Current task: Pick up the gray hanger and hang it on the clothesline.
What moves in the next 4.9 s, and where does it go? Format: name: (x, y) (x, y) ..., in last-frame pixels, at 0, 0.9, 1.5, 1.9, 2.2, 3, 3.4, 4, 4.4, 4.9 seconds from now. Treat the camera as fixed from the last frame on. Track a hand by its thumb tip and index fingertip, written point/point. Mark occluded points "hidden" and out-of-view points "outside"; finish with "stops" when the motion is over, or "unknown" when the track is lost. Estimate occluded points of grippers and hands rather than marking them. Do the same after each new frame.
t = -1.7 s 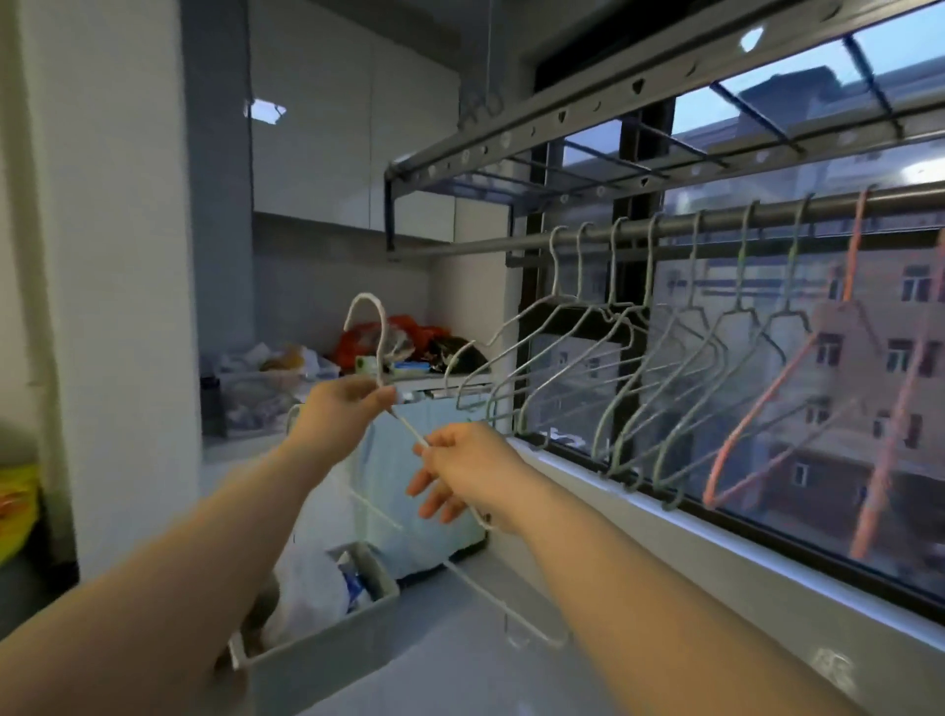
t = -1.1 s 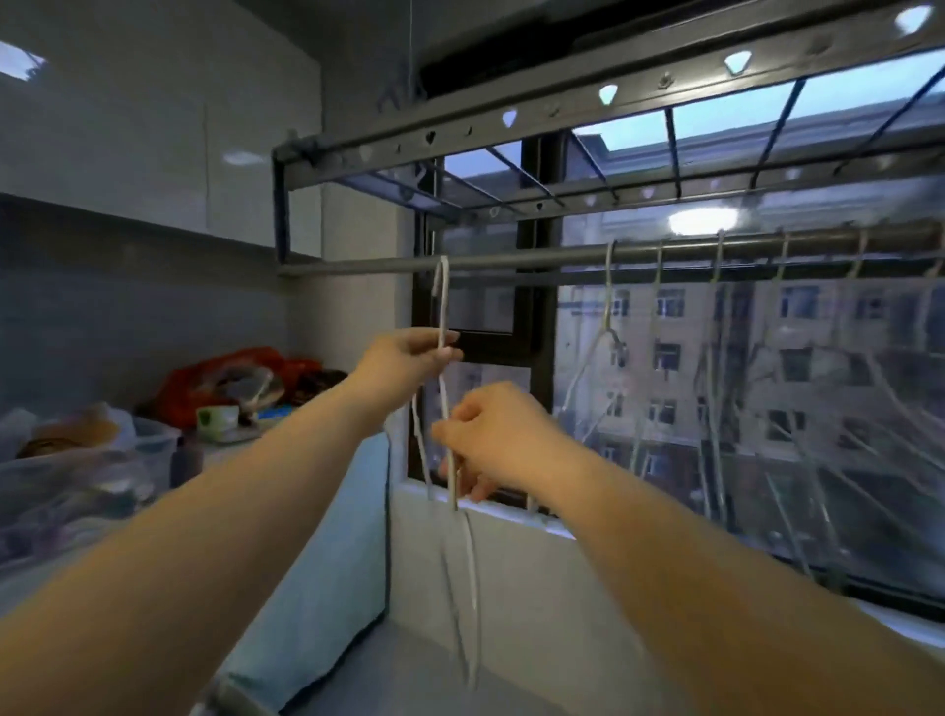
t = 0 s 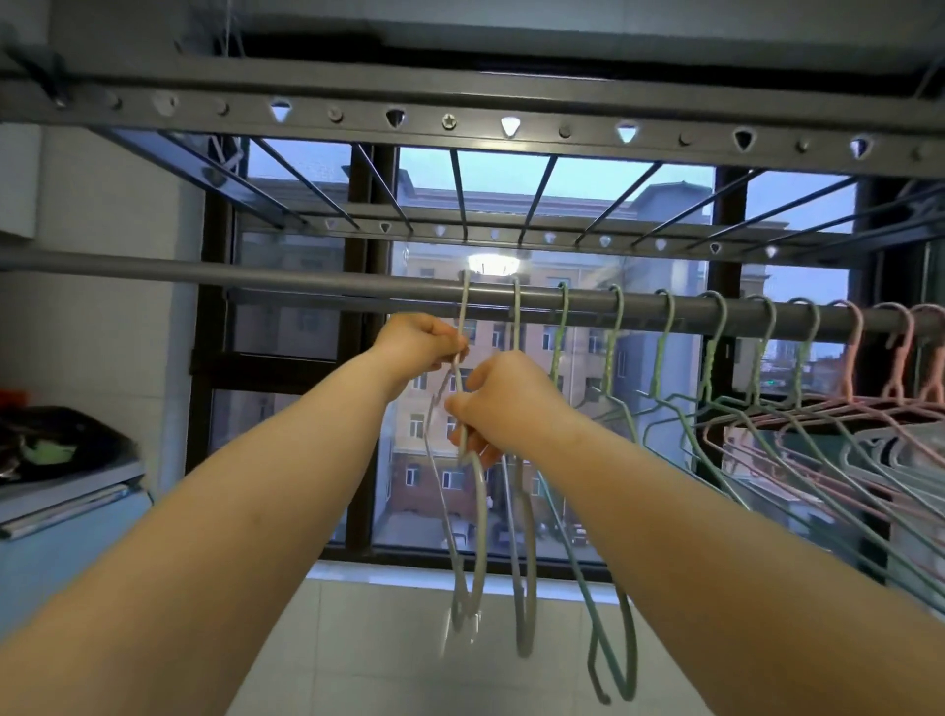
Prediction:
left hand: (464, 337)/(468, 343) (560, 333)/(593, 347) unknown
right hand: (446, 398)/(454, 406) (634, 442)/(645, 466) unknown

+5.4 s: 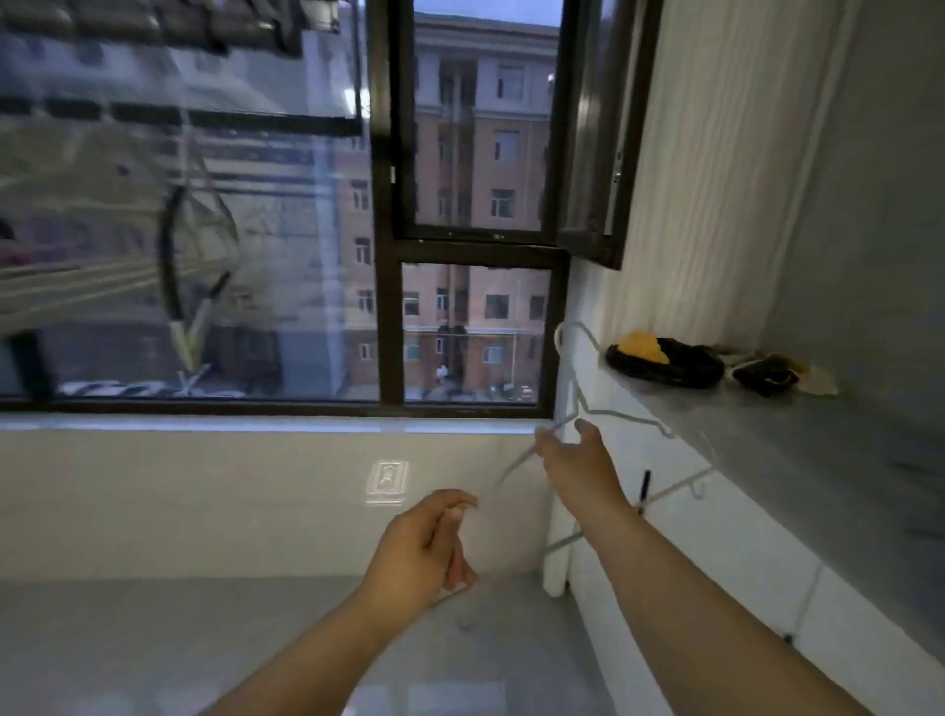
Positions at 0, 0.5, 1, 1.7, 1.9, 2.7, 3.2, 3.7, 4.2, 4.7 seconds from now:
gray wire hanger: (579, 475) outside hidden hidden hidden outside outside outside outside outside
left hand: (451, 503)/(480, 509) outside unknown
right hand: (534, 425)/(562, 421) outside unknown

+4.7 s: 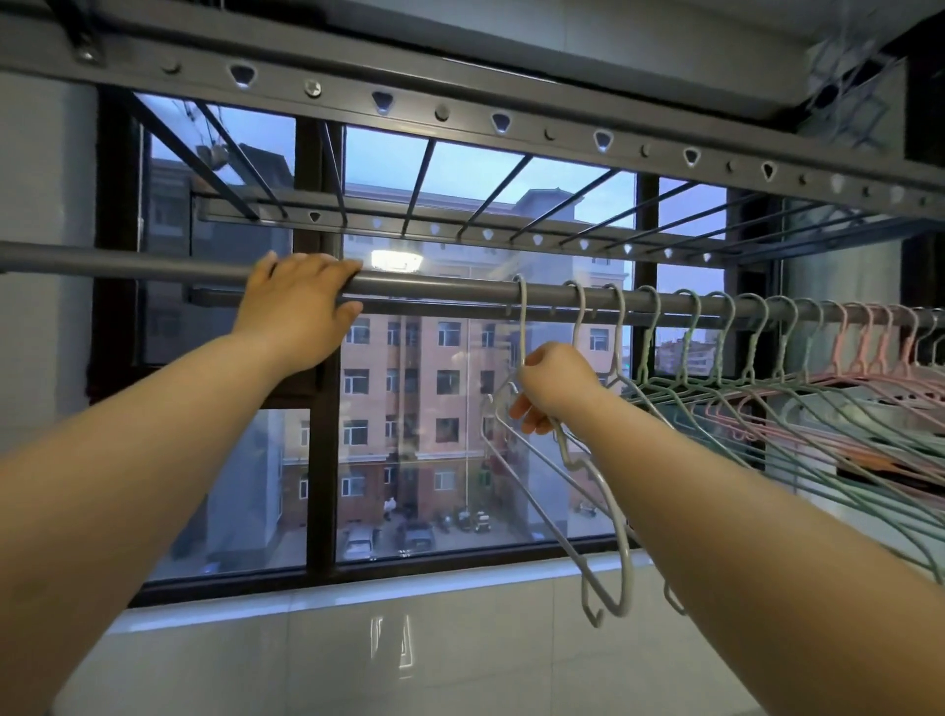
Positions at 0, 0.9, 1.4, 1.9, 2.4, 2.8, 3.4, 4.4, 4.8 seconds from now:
left hand: (355, 297)/(357, 251) (508, 309)/(513, 320) outside outside outside outside outside outside outside
right hand: (523, 376)/(515, 383) (616, 359)/(602, 368) outside outside outside outside outside outside outside

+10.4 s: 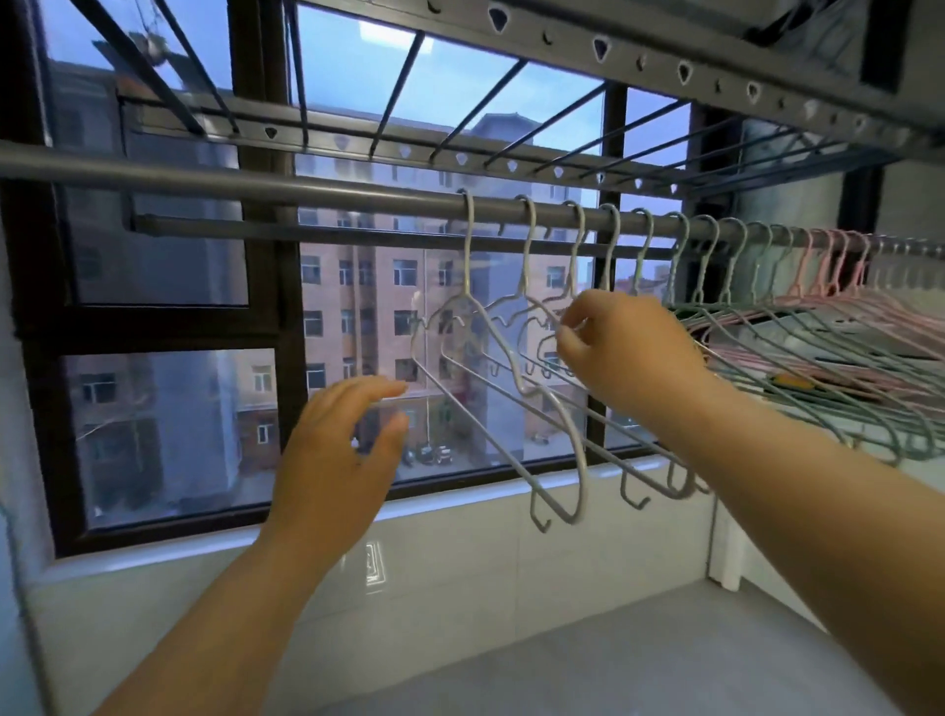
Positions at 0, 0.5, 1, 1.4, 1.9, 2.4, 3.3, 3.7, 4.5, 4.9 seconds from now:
left hand: (396, 410)/(411, 381) outside outside outside outside outside outside outside outside outside
right hand: (553, 315)/(555, 319) (868, 377)/(835, 373) outside outside outside outside outside outside outside outside

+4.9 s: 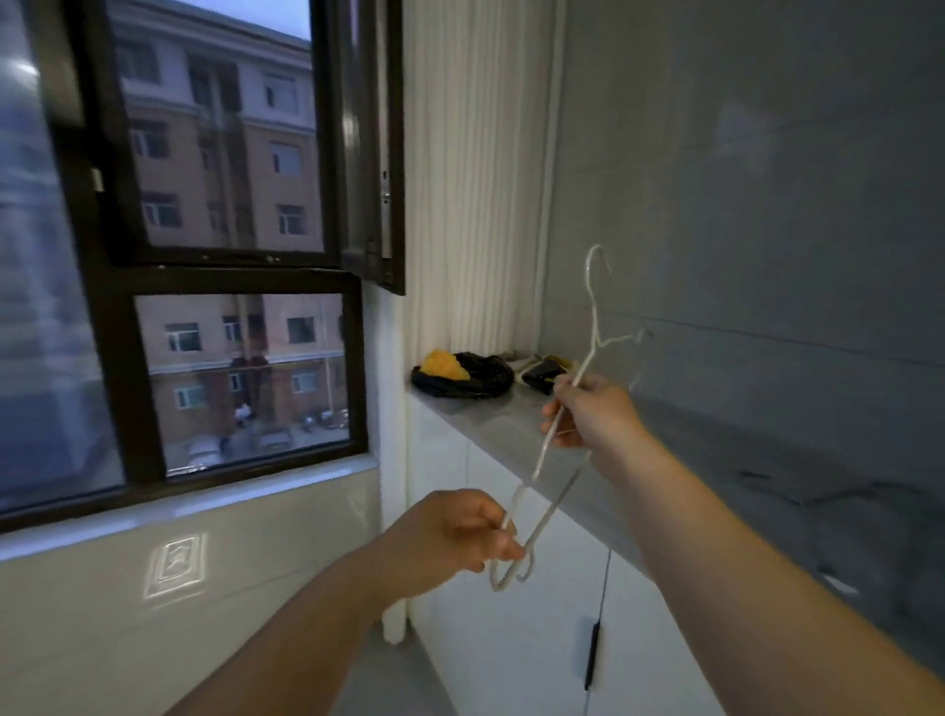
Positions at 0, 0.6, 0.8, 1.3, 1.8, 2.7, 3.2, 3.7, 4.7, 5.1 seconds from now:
gray wire hanger: (573, 428) outside hidden hidden hidden hidden hidden hidden hidden hidden
left hand: (513, 532)/(513, 530) outside unknown
right hand: (557, 385)/(550, 384) (87, 691)/outside unknown

